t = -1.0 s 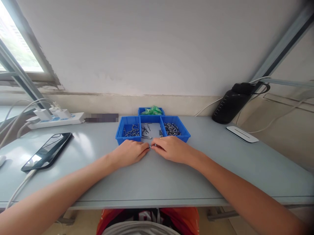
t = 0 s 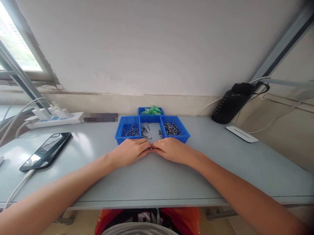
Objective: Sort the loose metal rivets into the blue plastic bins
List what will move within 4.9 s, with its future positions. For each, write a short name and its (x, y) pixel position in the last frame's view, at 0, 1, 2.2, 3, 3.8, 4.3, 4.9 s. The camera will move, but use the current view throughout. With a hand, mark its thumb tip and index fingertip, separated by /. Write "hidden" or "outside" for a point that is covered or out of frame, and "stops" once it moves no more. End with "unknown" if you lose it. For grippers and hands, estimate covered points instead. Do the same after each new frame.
left hand: (151, 151)/(149, 150) (146, 150)/(145, 151) (147, 149)/(144, 151) (151, 152)/(149, 151) (147, 152)/(144, 154) (149, 151)/(146, 152) (148, 149)/(142, 152)

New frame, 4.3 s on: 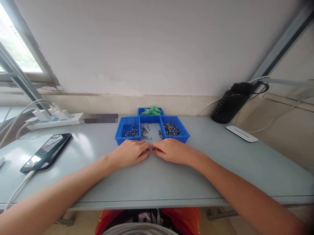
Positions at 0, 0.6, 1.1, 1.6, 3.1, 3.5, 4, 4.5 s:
left hand: (149, 152)/(146, 152) (147, 149)/(141, 153) (149, 150)/(146, 152) (150, 152)/(150, 150) (148, 151)/(145, 153) (148, 149)/(145, 152) (148, 148)/(143, 151) (146, 146)/(142, 149)

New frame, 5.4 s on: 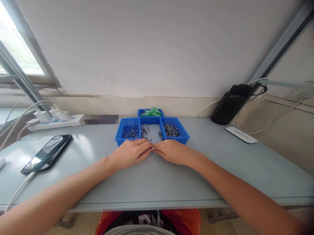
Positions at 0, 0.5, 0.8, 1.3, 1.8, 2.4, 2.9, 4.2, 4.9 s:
metal rivet: (147, 139) (147, 139) (147, 139) (147, 139) (147, 139) (147, 139) (146, 139) (149, 152) (149, 154)
left hand: (150, 150)/(150, 149) (150, 150)/(150, 149) (147, 150)/(143, 153) (145, 151)/(142, 154) (146, 150)/(144, 152) (147, 147)/(147, 147) (132, 126)/(132, 127) (147, 154)/(147, 154) (147, 155)/(148, 157)
right hand: (153, 150)/(155, 154) (154, 151)/(156, 155) (156, 149)/(160, 154) (152, 147)/(156, 152) (153, 146)/(159, 151) (154, 149)/(157, 153) (149, 152)/(145, 143) (155, 153)/(153, 154) (154, 154)/(153, 157)

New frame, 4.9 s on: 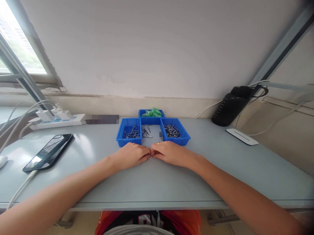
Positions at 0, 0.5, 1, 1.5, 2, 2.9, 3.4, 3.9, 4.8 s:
left hand: (148, 155)/(149, 157) (145, 152)/(144, 153) (147, 152)/(143, 155) (149, 149)/(146, 152) (148, 151)/(143, 154) (151, 154)/(151, 153) (148, 151)/(147, 152) (150, 151)/(148, 152) (148, 150)/(146, 152)
right hand: (155, 155)/(154, 158) (158, 152)/(158, 154) (159, 149)/(159, 152) (160, 153)/(160, 155) (158, 146)/(158, 150) (155, 151)/(159, 155) (156, 150)/(160, 155) (156, 152)/(159, 156) (157, 148)/(162, 151)

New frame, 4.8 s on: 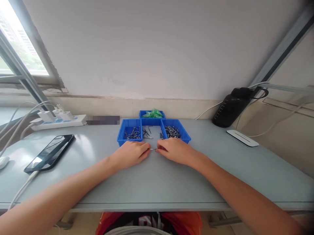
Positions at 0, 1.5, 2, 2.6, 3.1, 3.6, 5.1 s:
metal rivet: hidden hidden hidden hidden hidden (145, 125) (149, 149)
left hand: (148, 150)/(146, 153) (125, 126)/(122, 122) (124, 125)/(125, 116) (125, 126)/(128, 117) (127, 126)/(128, 113) (124, 124)/(125, 112) (144, 150)/(141, 151)
right hand: (158, 149)/(162, 152) (178, 134)/(174, 137) (166, 137)/(161, 139) (152, 142)/(147, 144) (135, 135)/(136, 138) (150, 124)/(151, 127) (157, 148)/(154, 149)

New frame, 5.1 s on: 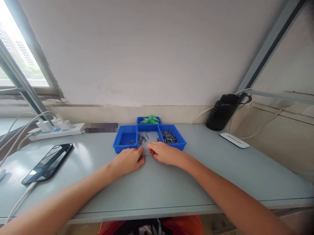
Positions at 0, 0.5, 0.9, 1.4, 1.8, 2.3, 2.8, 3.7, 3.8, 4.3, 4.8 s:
left hand: (143, 157)/(140, 157) (143, 155)/(140, 159) (144, 153)/(141, 157) (146, 156)/(147, 156) (144, 155)/(145, 156) (144, 156)/(141, 160) (144, 153)/(145, 154) (143, 154)/(140, 157) stops
right hand: (155, 154)/(152, 155) (153, 153)/(153, 158) (152, 155)/(153, 159) (152, 155)/(154, 159) (154, 155)/(155, 158) (152, 153)/(156, 158) (151, 154)/(154, 159) (152, 150)/(153, 152) (152, 149)/(156, 153) (154, 151)/(154, 153) (162, 152)/(155, 157)

